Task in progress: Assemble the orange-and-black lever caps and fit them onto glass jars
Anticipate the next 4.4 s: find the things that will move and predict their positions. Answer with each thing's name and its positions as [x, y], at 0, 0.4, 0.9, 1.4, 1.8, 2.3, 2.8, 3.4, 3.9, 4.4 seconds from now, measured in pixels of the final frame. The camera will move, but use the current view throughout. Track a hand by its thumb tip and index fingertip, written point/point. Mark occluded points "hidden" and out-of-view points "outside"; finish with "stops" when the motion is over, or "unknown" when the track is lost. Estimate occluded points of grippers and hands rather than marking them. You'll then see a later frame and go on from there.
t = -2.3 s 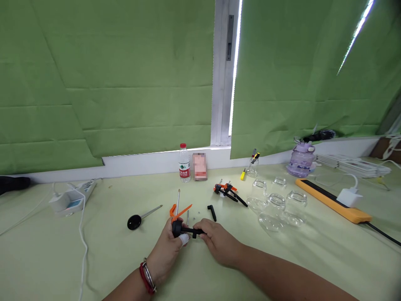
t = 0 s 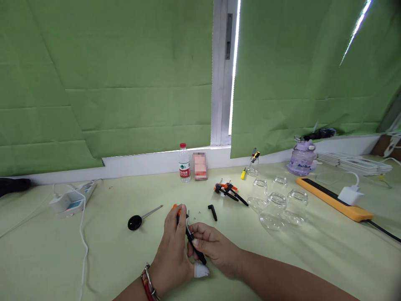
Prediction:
black cap with orange lever and metal rod: [184, 221] [183, 221] [187, 223] [185, 225] [186, 233] [189, 239] [189, 242] [188, 260] [187, 259] [186, 256]
black plastic handle: [197, 251] [197, 251] [196, 251] [193, 249] [194, 253] [195, 258] [195, 260] hidden hidden hidden
left hand: [200, 258]/[185, 207] [203, 260]/[187, 209] [199, 259]/[189, 211] [199, 262]/[187, 209] [202, 271]/[187, 212] [204, 279]/[194, 218] [204, 279]/[194, 218] [186, 257]/[197, 235] [187, 250]/[195, 237] [184, 238]/[193, 239]
right hand: [192, 240]/[187, 236] [193, 240]/[186, 236] [193, 243]/[186, 237] [201, 218]/[198, 220] [210, 226]/[198, 211] [213, 230]/[196, 211] [212, 230]/[193, 213] [207, 230]/[201, 226] [207, 231]/[202, 228] [207, 232]/[204, 233]

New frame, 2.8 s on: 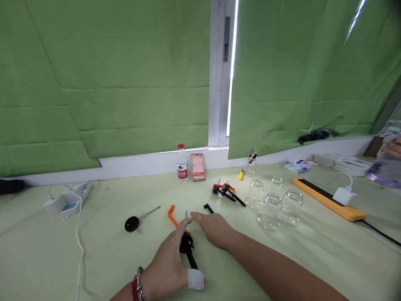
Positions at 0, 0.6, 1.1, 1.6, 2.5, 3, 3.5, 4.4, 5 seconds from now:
black cap with orange lever and metal rod: [186, 243] [185, 261] [184, 260] [183, 257] [186, 262] stops
left hand: [201, 280]/[191, 219] [183, 258]/[194, 237] [184, 251]/[193, 238] [182, 239]/[191, 240] [190, 247]/[195, 245] [190, 249]/[198, 242] [190, 247]/[196, 243] [189, 248]/[191, 245] [189, 246]/[191, 246]
right hand: [209, 231]/[191, 214] [205, 231]/[199, 227] [204, 232]/[200, 229] [204, 233]/[202, 235] [190, 250]/[188, 248] [188, 258]/[187, 253] [189, 256]/[186, 251] [192, 260]/[190, 250] [191, 263]/[190, 250]

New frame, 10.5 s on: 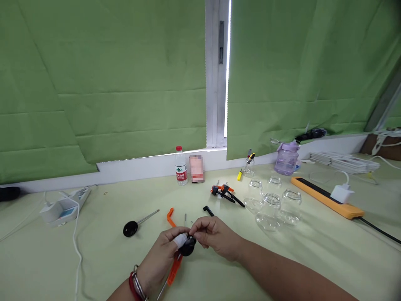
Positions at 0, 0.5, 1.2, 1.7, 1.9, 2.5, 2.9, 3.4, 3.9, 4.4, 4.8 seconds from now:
black cap with orange lever and metal rod: [187, 246] [182, 234] [176, 230] [201, 192] [205, 192] [206, 195] stops
black plastic handle: hidden [195, 239] [201, 233] [216, 199] [220, 199] [218, 200] [220, 203] stops
black round cap with metal rod: [130, 228] [130, 228] [130, 228] [130, 228] [130, 228] [130, 228] [130, 228] hidden hidden hidden [148, 224]
left hand: [191, 234]/[194, 240] [185, 240]/[183, 222] [171, 240]/[183, 224] [178, 231]/[175, 208] [180, 234]/[178, 211] [178, 231]/[176, 213] [175, 229]/[172, 215] [146, 219]/[145, 213] [158, 230]/[153, 228] [163, 230]/[157, 225] [155, 221]/[146, 209]
right hand: [194, 238]/[192, 236] [193, 250]/[191, 252] [203, 240]/[195, 242] [219, 202]/[215, 200] [223, 201]/[219, 198] [221, 202]/[221, 204] [222, 204]/[223, 206] [218, 204]/[215, 202] [212, 215]/[211, 218] [180, 232]/[184, 231] [173, 222]/[176, 224]

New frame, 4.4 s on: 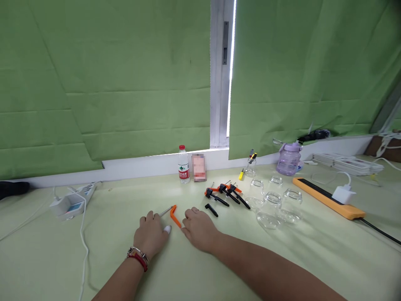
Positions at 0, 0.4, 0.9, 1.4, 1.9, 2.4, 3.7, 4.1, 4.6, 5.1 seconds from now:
black round cap with metal rod: hidden [153, 220] [151, 215] [159, 216] [182, 226] [185, 229] [191, 234] [195, 243] [174, 221] [173, 220]
orange plastic lever: [174, 217] [173, 213] [206, 213] [213, 211] [215, 210] [216, 214] [205, 231] [203, 238] [182, 212] [182, 211]
left hand: [167, 226]/[161, 221] [159, 217]/[151, 205] [154, 218]/[154, 213] [162, 216]/[161, 206] [184, 231]/[189, 218] [189, 234]/[192, 222] [200, 250]/[198, 225] [192, 233]/[200, 227] [167, 210]/[176, 208] [168, 210]/[176, 208]
right hand: [183, 227]/[186, 227] [176, 218]/[179, 220] [211, 222]/[208, 215] [217, 219]/[214, 220] [218, 217]/[213, 218] [218, 218]/[213, 221] [213, 242]/[208, 240] [213, 248]/[208, 252] [209, 238]/[204, 230] [201, 222]/[195, 218]

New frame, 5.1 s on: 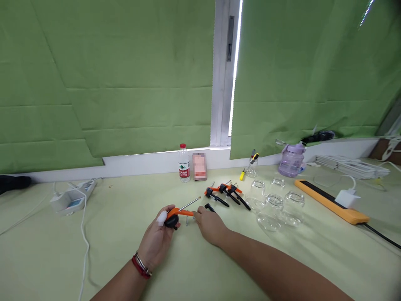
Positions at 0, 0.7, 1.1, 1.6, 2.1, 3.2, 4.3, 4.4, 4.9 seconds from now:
black round cap with metal rod: [172, 221] [168, 220] [169, 220] [172, 223] [195, 242] [193, 242] [187, 240] [186, 240] [185, 232]
orange plastic lever: [180, 212] [176, 210] [177, 212] [181, 215] hidden [196, 232] [189, 233] [187, 234] [184, 226]
thin metal pin: [187, 220] hidden hidden [182, 255] [184, 251] hidden hidden hidden hidden
left hand: [167, 210]/[175, 207] [165, 209]/[172, 207] [165, 209]/[173, 208] [168, 211]/[177, 210] [194, 231]/[200, 228] [190, 225]/[201, 232] [203, 252]/[207, 232] [202, 255]/[206, 235] [196, 235]/[197, 230]
right hand: [200, 222]/[194, 218] [192, 230]/[183, 223] [187, 237]/[186, 235] [179, 288]/[181, 286] [185, 244]/[176, 246] [195, 229]/[187, 231] [195, 248]/[183, 248] [194, 250]/[182, 248] [190, 243]/[183, 232]

